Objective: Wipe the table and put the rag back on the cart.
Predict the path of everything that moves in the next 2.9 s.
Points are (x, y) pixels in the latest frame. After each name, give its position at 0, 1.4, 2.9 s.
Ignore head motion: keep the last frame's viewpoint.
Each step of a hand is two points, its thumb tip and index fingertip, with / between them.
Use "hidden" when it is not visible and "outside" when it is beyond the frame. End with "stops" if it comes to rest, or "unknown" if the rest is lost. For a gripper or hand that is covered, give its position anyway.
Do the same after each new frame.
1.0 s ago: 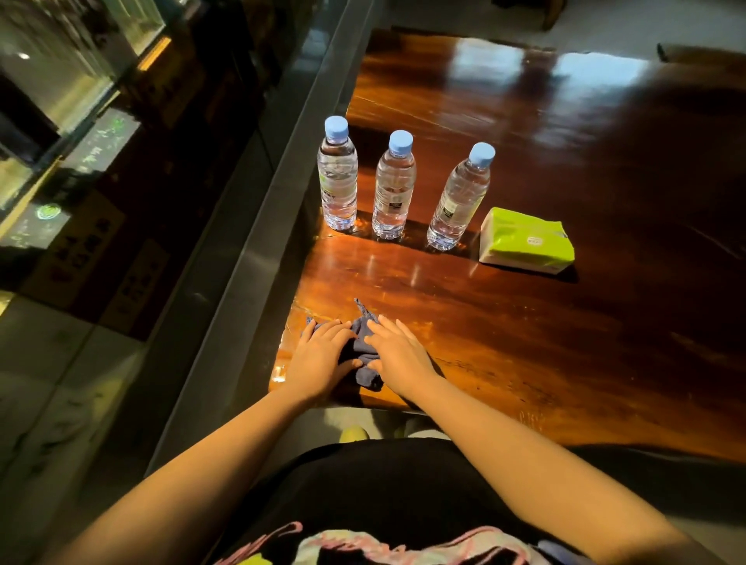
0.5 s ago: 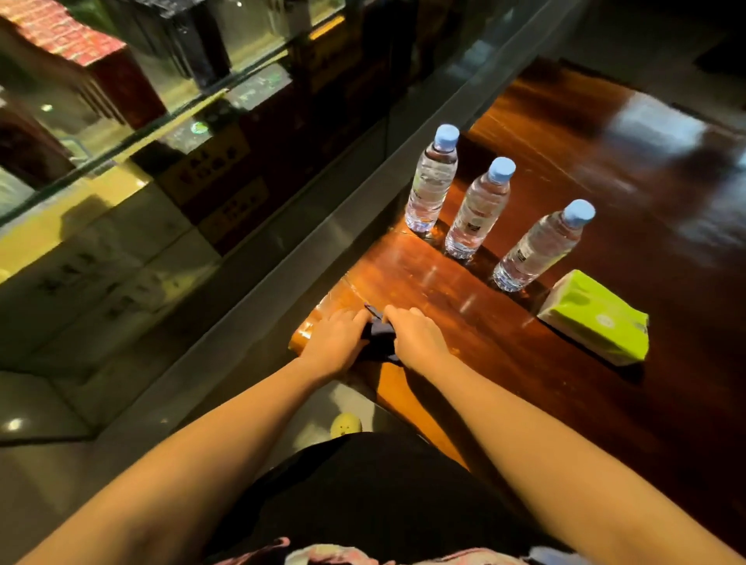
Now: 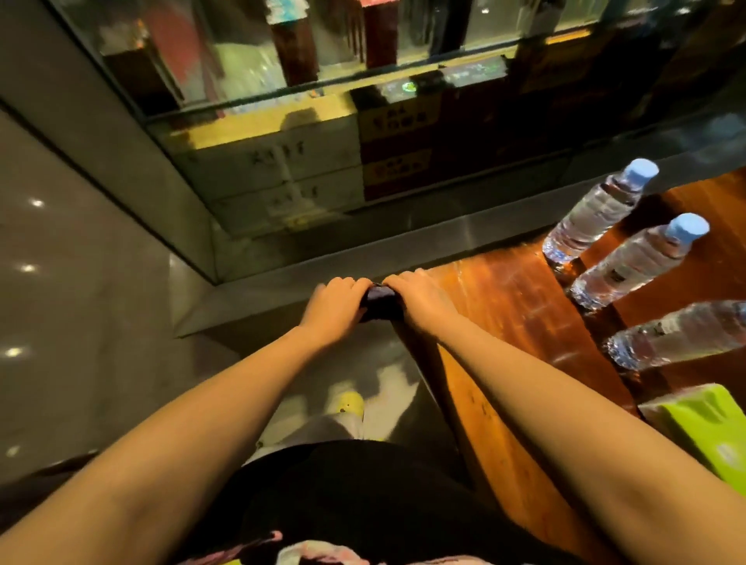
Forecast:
dark gray rag: (381, 303) outside outside
left hand: (364, 304)/(367, 285) outside outside
right hand: (399, 307)/(391, 288) outside outside

